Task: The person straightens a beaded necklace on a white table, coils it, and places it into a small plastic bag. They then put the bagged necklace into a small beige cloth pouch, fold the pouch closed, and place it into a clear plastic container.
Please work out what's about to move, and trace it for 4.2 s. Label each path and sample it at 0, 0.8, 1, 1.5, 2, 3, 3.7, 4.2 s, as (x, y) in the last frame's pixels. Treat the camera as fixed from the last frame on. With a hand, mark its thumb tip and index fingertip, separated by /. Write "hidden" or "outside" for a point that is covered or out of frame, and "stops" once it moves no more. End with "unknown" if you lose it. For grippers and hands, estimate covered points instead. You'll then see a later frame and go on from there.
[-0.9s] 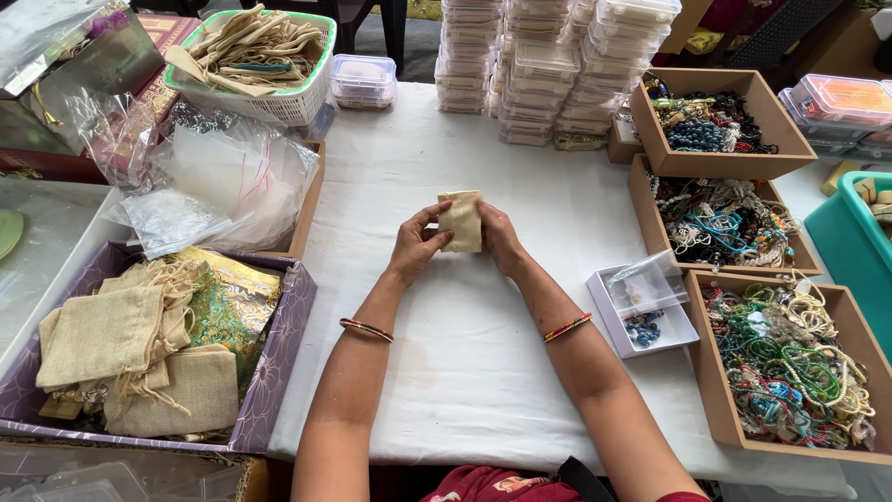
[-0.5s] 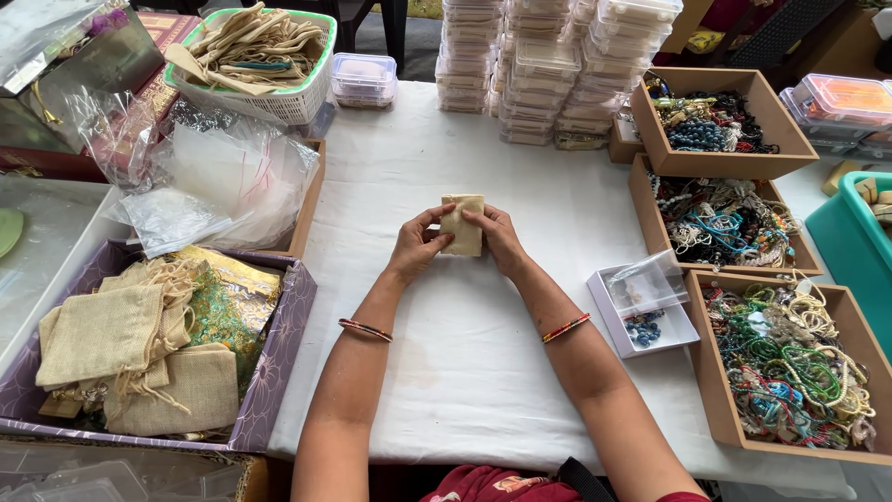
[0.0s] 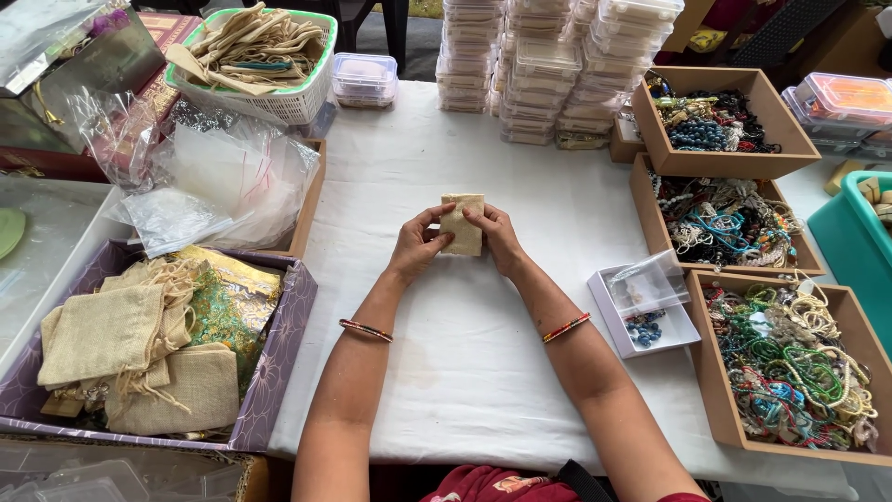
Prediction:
small folded beige cloth pouch: (463, 224) (459, 222) (463, 227) (441, 205) (446, 215) (462, 237) (460, 220) (440, 243)
left hand: (452, 236)/(456, 205) (449, 236)/(451, 203) (452, 238)/(455, 204) (423, 214)/(426, 189) (446, 216)/(436, 207) (453, 225)/(446, 215) (446, 220)/(439, 218) (434, 227)/(429, 218)
right hand: (467, 208)/(459, 209) (456, 228)/(457, 207) (463, 209)/(459, 212) (435, 250)/(441, 208) (461, 207)/(458, 199) (470, 200)/(479, 183) (453, 216)/(455, 204) (443, 237)/(439, 229)

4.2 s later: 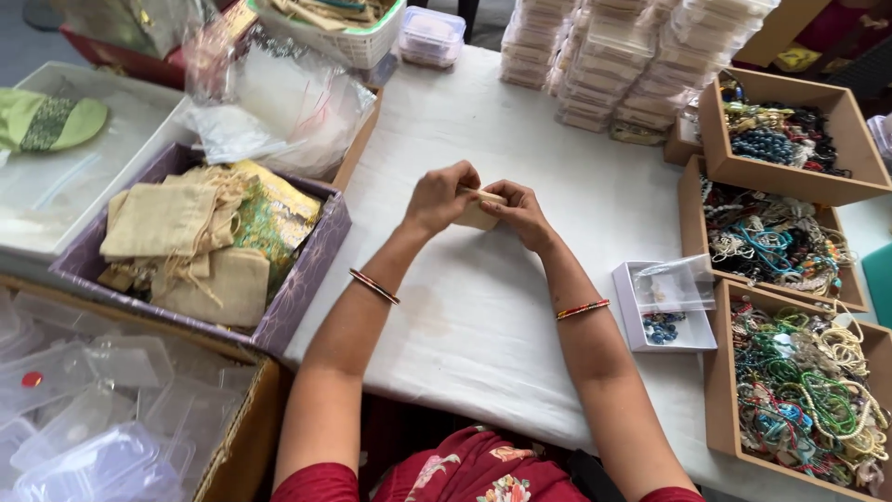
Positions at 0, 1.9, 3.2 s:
small folded beige cloth pouch: (478, 209) (500, 207) (554, 173)
clear plastic container with orange-red sticker: hidden (94, 95) (490, 184)
left hand: (476, 192)/(473, 183) (251, 173)/(159, 84) (494, 216)/(470, 166)
right hand: (483, 203)/(480, 196) (506, 201)/(513, 198) (564, 176)/(567, 174)

